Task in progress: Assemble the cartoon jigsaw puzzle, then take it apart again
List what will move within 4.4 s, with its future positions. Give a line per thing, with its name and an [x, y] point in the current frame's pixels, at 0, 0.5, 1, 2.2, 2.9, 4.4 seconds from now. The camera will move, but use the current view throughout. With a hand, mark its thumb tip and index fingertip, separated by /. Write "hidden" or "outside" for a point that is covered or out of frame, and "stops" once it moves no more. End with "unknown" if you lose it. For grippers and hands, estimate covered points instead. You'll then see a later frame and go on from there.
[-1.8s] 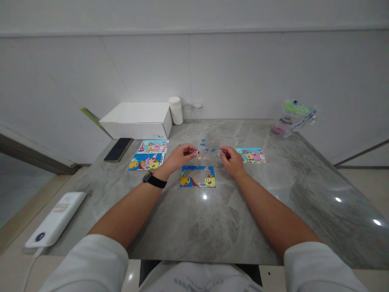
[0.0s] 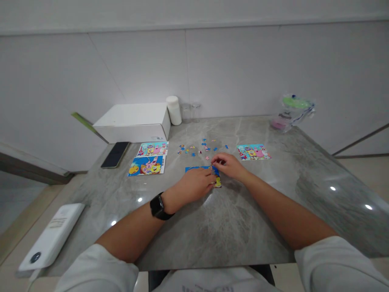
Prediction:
small yellow and pink jigsaw piece: [206, 174] [207, 184] [207, 184] hidden hidden [207, 184]
left hand: [213, 185]/[215, 184] [217, 209]/[218, 198] [216, 208]/[216, 194] [216, 202]/[216, 187] [203, 176]/[200, 172] [176, 164]/[177, 168]
right hand: [214, 164]/[211, 164] [213, 174]/[211, 174] [212, 175]/[210, 175] [222, 155]/[219, 154] [230, 149]/[226, 146] [204, 150]/[199, 150]

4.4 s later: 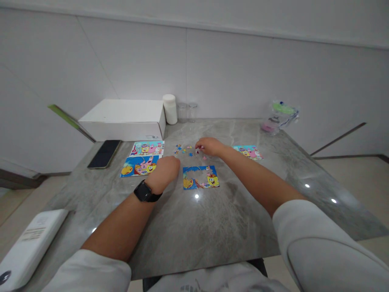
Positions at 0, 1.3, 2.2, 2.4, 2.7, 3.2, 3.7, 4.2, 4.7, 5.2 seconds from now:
small pink and white jigsaw piece: [198, 150] [208, 163] [208, 171] stops
left hand: [175, 164]/[175, 168] [190, 170]/[187, 168] [218, 199]/[212, 186] [218, 199]/[212, 187] [218, 199]/[212, 186] [218, 196]/[212, 187] [217, 193]/[213, 185] [213, 181]/[211, 177] [166, 139]/[166, 137] [171, 151]/[175, 147]
right hand: [201, 150]/[196, 150] [209, 166]/[209, 165] [209, 172]/[208, 172] [209, 171]/[208, 171] [209, 172]/[208, 172] [208, 172]/[208, 170] [210, 161]/[212, 161] [222, 138]/[217, 141] [228, 137]/[222, 137] [230, 135]/[225, 136]

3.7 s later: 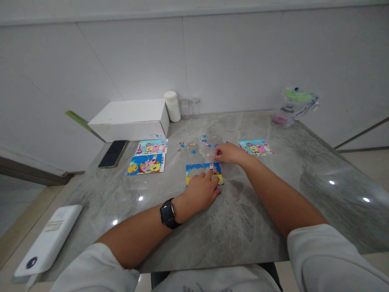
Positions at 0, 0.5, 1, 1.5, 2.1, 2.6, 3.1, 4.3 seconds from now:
left hand: [221, 191]/[217, 182] [216, 178]/[215, 174] [167, 137]/[168, 135] [174, 149]/[177, 145] [182, 153]/[183, 152] [177, 151]/[181, 148] stops
right hand: [214, 158]/[216, 158] [226, 133]/[221, 136] [232, 131]/[227, 132] [234, 129]/[229, 131] [234, 130]/[231, 129] [224, 137]/[221, 133] [216, 148]/[210, 147] [218, 146]/[212, 144]

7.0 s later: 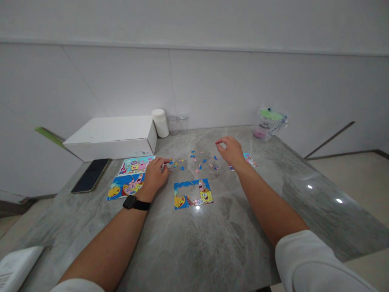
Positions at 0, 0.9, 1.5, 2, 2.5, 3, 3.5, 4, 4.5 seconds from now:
small blue jigsaw piece: [215, 157] [215, 157] [215, 158] [216, 160] [215, 158] [212, 160] [204, 177] [204, 184] [205, 186]
left hand: [165, 166]/[170, 163] [162, 166]/[165, 157] [162, 167]/[166, 158] [162, 167]/[166, 158] [166, 166]/[170, 158] [197, 192]/[202, 187] [203, 204]/[205, 195] [206, 208]/[206, 202] [206, 208]/[207, 203]
right hand: [219, 145]/[216, 145] [219, 158]/[217, 157] [218, 159]/[216, 157] [217, 161]/[215, 160] [218, 160]/[214, 159] [212, 159]/[211, 159] [206, 176]/[205, 174] [205, 182]/[204, 183] [205, 185]/[204, 186]

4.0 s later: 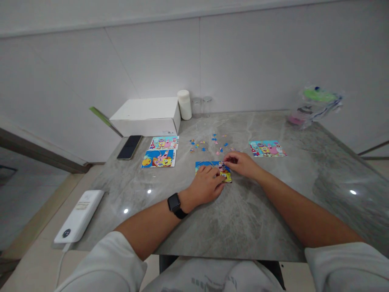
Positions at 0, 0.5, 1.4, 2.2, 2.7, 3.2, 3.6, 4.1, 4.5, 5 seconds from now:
left hand: [224, 186]/[225, 181] [224, 185]/[225, 182] [224, 186]/[225, 183] [225, 186]/[224, 183] [224, 186]/[224, 183] [224, 185]/[224, 182] [223, 183]/[224, 181] [198, 159]/[199, 155] [198, 177]/[197, 165] [199, 182]/[198, 170]
right hand: [225, 163]/[224, 164] [224, 167]/[223, 167] [224, 165]/[223, 166] [225, 167]/[223, 166] [225, 167]/[223, 166] [224, 166]/[223, 167] [226, 159]/[226, 161] [228, 156]/[226, 158] [226, 172]/[227, 166] [227, 180]/[227, 171]

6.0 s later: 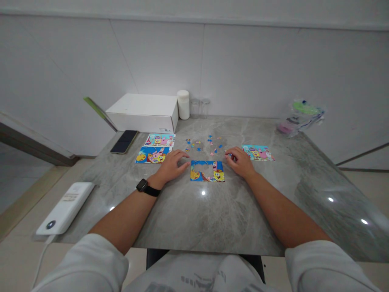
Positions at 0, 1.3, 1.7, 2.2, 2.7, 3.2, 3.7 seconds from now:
left hand: [189, 163]/[189, 159] [183, 159]/[185, 151] [184, 159]/[186, 153] [184, 159]/[187, 153] [184, 159]/[187, 153] [185, 159]/[188, 154] [184, 155]/[188, 155]
right hand: [226, 157]/[224, 156] [237, 154]/[233, 153] [234, 154]/[233, 152] [230, 155]/[227, 153] [231, 155]/[228, 153] [227, 156]/[226, 154] [227, 159]/[227, 158]

